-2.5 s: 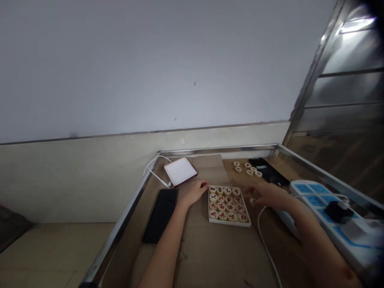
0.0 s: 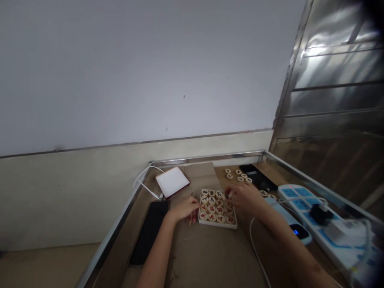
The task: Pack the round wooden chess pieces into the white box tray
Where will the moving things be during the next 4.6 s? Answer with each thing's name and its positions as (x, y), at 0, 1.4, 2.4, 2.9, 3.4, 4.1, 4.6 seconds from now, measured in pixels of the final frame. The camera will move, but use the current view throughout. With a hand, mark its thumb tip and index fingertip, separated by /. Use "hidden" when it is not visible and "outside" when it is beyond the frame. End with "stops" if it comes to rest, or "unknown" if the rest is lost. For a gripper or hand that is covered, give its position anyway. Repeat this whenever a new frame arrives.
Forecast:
white box tray: (218, 209) (215, 202) stops
round wooden chess piece: (241, 178) (241, 178) (240, 180) (231, 185) (204, 201) hidden hidden
left hand: (203, 207)/(199, 215) (202, 204)/(199, 214) (202, 203)/(200, 214) (204, 203)/(200, 214) (199, 200)/(200, 214) (206, 201)/(200, 213) (208, 201)/(200, 213)
right hand: (227, 199)/(228, 195) (227, 192)/(225, 188) (240, 188)/(237, 182) (229, 187)/(229, 184) (205, 209)/(200, 201) (224, 189)/(221, 186) (244, 187)/(242, 186)

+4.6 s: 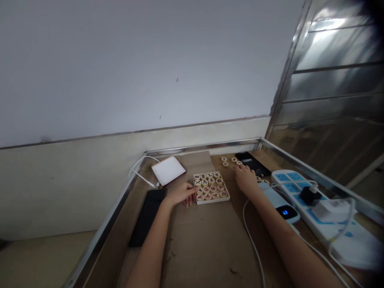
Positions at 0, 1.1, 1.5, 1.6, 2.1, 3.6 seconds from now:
round wooden chess piece: (243, 168) (211, 181) hidden hidden hidden hidden
round wooden chess piece: (226, 164) (226, 164) (225, 165) (225, 170) (222, 176) hidden
round wooden chess piece: (239, 163) (239, 163) (239, 163) (239, 163) (239, 163) (236, 174)
right hand: (238, 174)/(236, 173) (213, 180)/(210, 177) (228, 173)/(225, 168) (230, 175)/(226, 171) (223, 179)/(221, 175) (237, 174)/(235, 175)

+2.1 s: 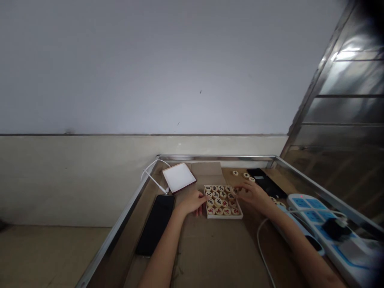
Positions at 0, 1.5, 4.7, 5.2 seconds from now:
round wooden chess piece: (252, 179) (249, 190) hidden hidden
left hand: (212, 197)/(206, 208) (211, 195)/(206, 209) (204, 192)/(202, 203) (199, 186)/(200, 179)
right hand: (236, 194)/(234, 189) (250, 191)/(248, 191) unknown

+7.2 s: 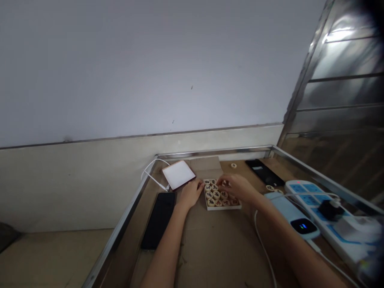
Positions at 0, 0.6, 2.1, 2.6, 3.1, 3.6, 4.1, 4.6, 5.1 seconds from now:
round wooden chess piece: (270, 188) (259, 186) hidden hidden hidden hidden hidden hidden hidden
round wooden chess piece: (278, 191) hidden (273, 190) (226, 196) (228, 202) (227, 201) hidden hidden hidden
round wooden chess piece: (233, 166) (233, 166) (233, 166) (233, 166) (233, 166) (233, 165) (253, 212) (254, 218) (256, 227)
right hand: (221, 187)/(220, 187) (257, 184)/(260, 185) (271, 187)/(274, 186) (229, 203)/(228, 198) (230, 204)/(228, 199) (233, 171)/(230, 163) (239, 180)/(235, 180) (261, 226)/(253, 215) unknown

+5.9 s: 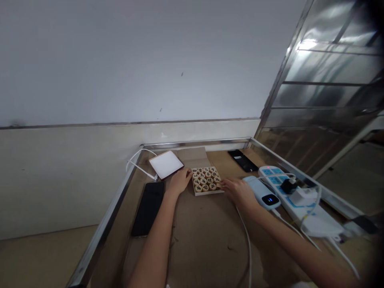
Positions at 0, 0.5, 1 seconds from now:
right hand: (224, 187)/(221, 187) (223, 181)/(221, 180) (232, 160)/(245, 155)

